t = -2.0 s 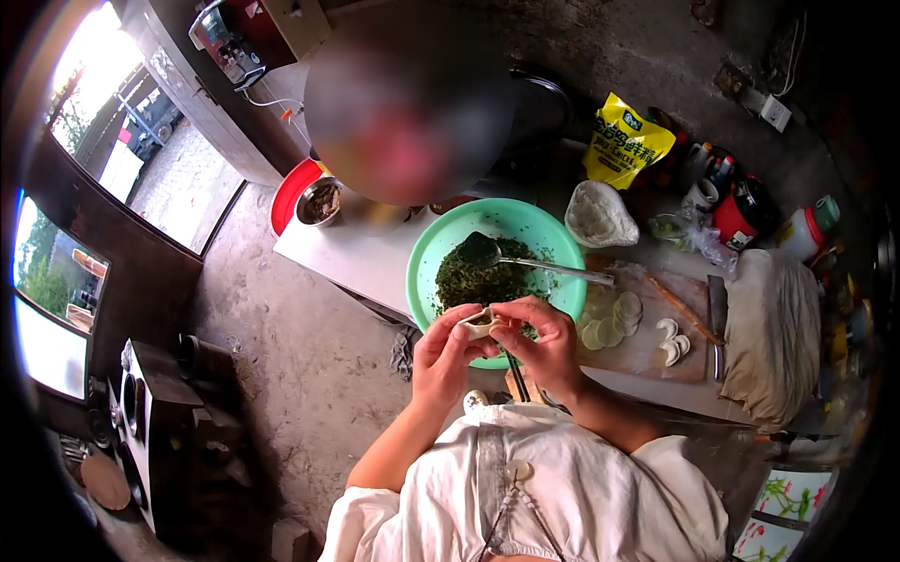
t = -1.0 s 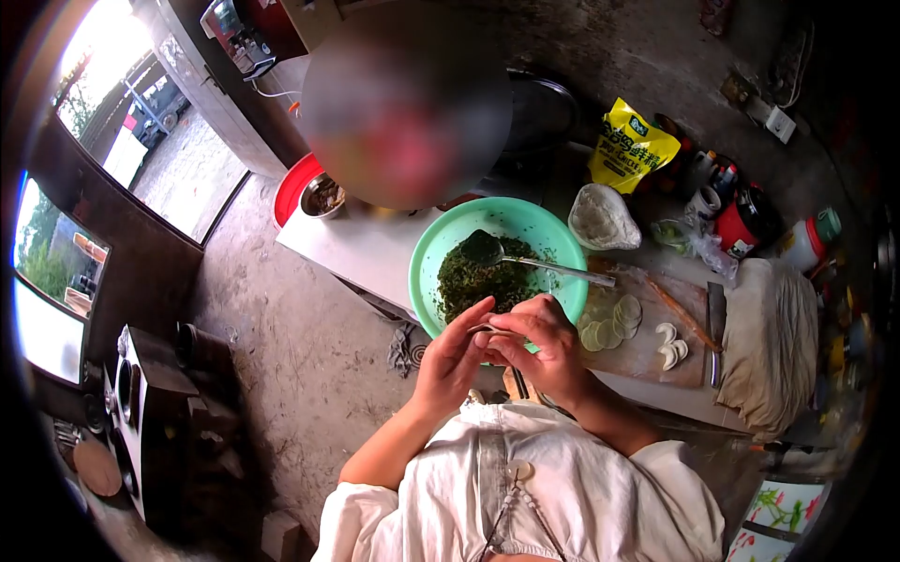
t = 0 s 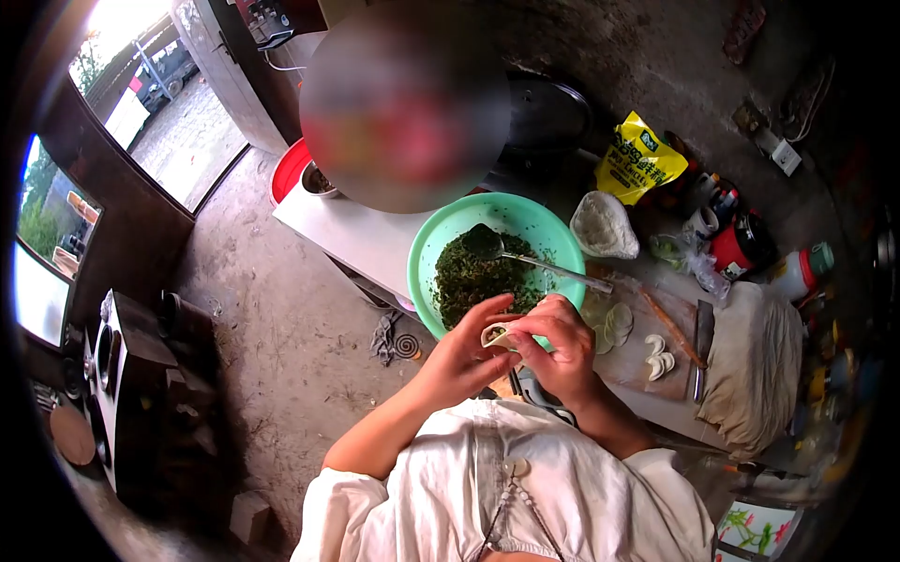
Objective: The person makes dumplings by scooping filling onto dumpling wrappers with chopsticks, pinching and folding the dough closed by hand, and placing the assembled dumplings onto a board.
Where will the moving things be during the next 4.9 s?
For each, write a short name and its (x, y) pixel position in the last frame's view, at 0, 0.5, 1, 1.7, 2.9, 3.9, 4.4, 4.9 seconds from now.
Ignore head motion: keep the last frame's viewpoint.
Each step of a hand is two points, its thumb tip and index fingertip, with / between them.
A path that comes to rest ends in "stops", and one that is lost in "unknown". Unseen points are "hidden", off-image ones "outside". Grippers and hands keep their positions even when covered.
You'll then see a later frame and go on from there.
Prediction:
white dumpling with green filling: (498, 337) (499, 340) (502, 346) (503, 343) (508, 338) (495, 314) (479, 294) (481, 280)
left hand: (509, 356)/(510, 299) (511, 356)/(519, 327) (517, 359)/(525, 329) (515, 358)/(524, 328) (519, 355)/(528, 340) (498, 313)/(501, 318) (479, 295)/(486, 285) (480, 287)/(482, 256)
right hand: (511, 334)/(517, 328) (508, 349)/(507, 332) (512, 348)/(519, 337) (512, 348)/(513, 339) (508, 341)/(514, 328) (506, 307)/(528, 308) (499, 291)/(514, 300) (502, 278)/(512, 288)

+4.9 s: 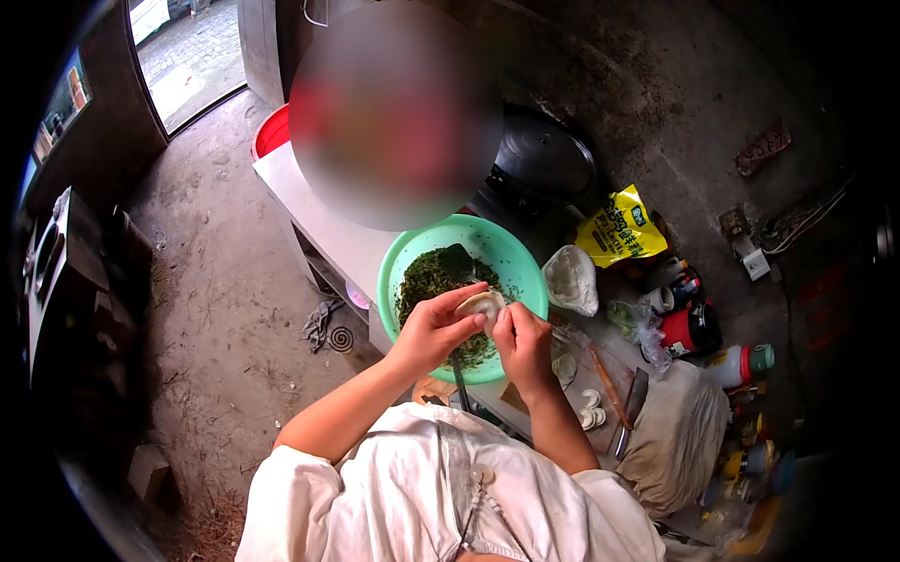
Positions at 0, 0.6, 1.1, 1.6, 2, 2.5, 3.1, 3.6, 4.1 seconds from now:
white dumpling with green filling: (481, 309) (482, 298) (481, 310) (483, 323) (483, 322) (481, 325) (477, 340) (489, 319) (502, 337)
left hand: (482, 317)/(487, 285) (480, 306)/(482, 282) (481, 312)/(484, 292) (486, 324)/(492, 304) (485, 323)/(487, 310) (485, 322)/(489, 315) (482, 337)/(480, 335) (470, 302)/(487, 303) (483, 300)/(512, 316)
right hand: (502, 312)/(507, 324) (495, 321)/(500, 333) (503, 313)/(509, 330) (506, 322)/(513, 334) (499, 321)/(506, 330) (498, 318)/(507, 329) (491, 322)/(505, 331) (487, 329)/(498, 308) (514, 347)/(518, 324)

